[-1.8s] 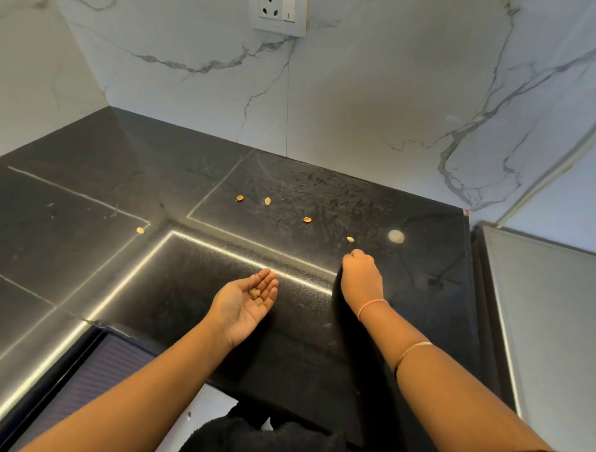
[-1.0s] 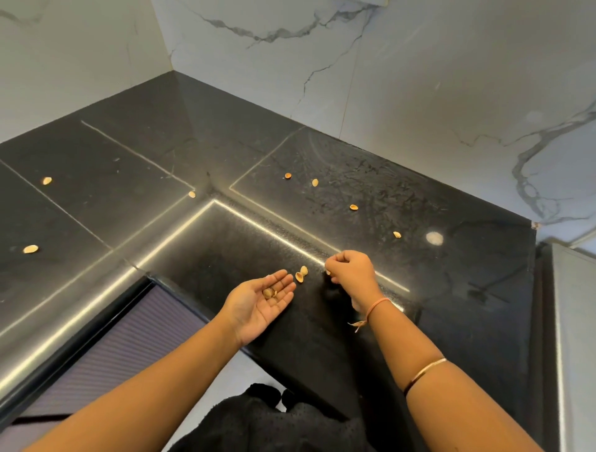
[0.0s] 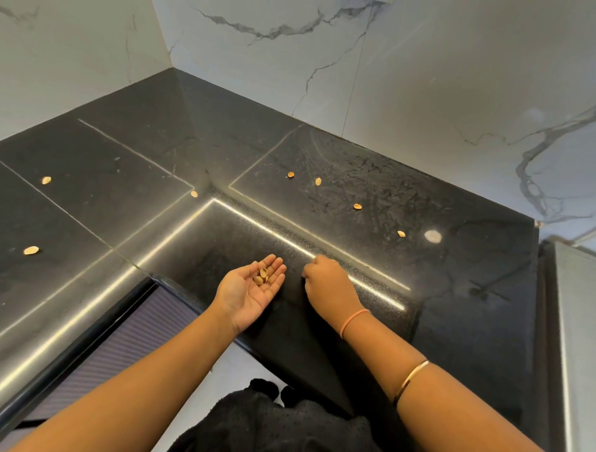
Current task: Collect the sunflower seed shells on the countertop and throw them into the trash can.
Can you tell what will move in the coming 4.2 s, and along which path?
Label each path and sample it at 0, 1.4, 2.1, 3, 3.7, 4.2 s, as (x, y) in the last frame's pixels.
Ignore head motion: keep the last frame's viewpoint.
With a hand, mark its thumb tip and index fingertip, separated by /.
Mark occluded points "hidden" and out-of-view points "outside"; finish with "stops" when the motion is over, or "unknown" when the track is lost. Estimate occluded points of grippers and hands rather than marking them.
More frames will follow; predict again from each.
handful of tan seed shells: (262, 276) (284, 263) (296, 259) (250, 234) (246, 221) (243, 223)
left hand: (261, 264)/(280, 258) (288, 251)/(304, 248) (298, 247)/(314, 243) (252, 221)/(267, 218) (248, 209)/(262, 206) (246, 210)/(261, 207)
right hand: (314, 274)/(309, 277) (379, 243)/(380, 220) (335, 247)/(332, 245) (352, 222)/(344, 218) (292, 190)/(287, 176) (317, 185)/(313, 183)

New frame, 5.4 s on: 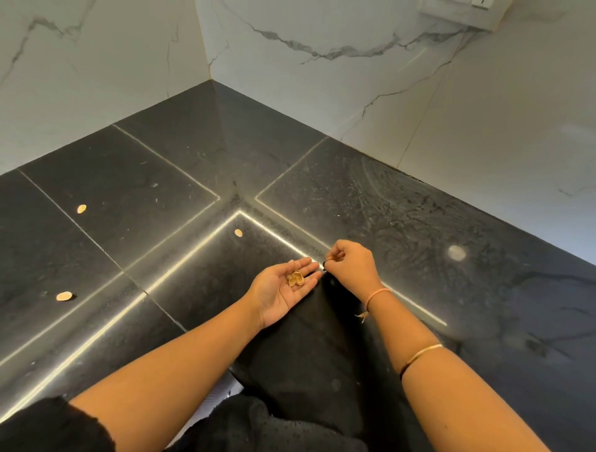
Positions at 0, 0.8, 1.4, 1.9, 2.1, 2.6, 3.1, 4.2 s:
handful of tan seed shells: (295, 279) (241, 307) (131, 291) (101, 296) (82, 312) (11, 376) outside (25, 346)
left hand: (299, 265)/(315, 263) (235, 292)/(254, 284) (129, 279)/(149, 270) (92, 283)/(113, 269) (73, 295)/(90, 276) (2, 361)/(27, 340) outside/(4, 344) (18, 326)/(44, 309)
right hand: (331, 261)/(327, 261) (271, 252)/(256, 243) (237, 234)/(233, 242) (86, 284)/(77, 277) (59, 306)/(51, 302) (90, 227)/(66, 203) (102, 227)/(101, 233) (6, 335)/(2, 334)

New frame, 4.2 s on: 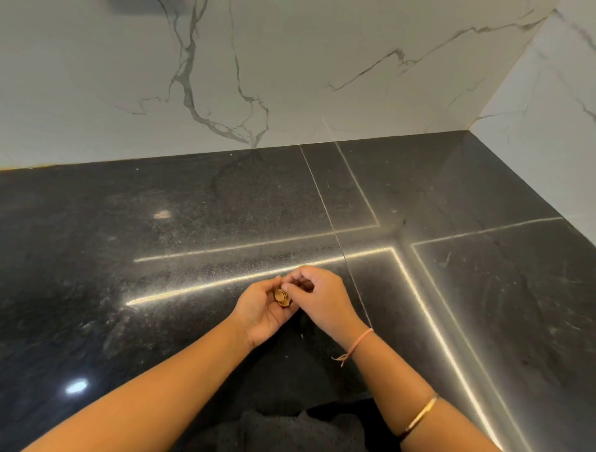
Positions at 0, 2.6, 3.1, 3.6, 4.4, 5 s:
handful of tan seed shells: (281, 297) hidden hidden hidden outside outside

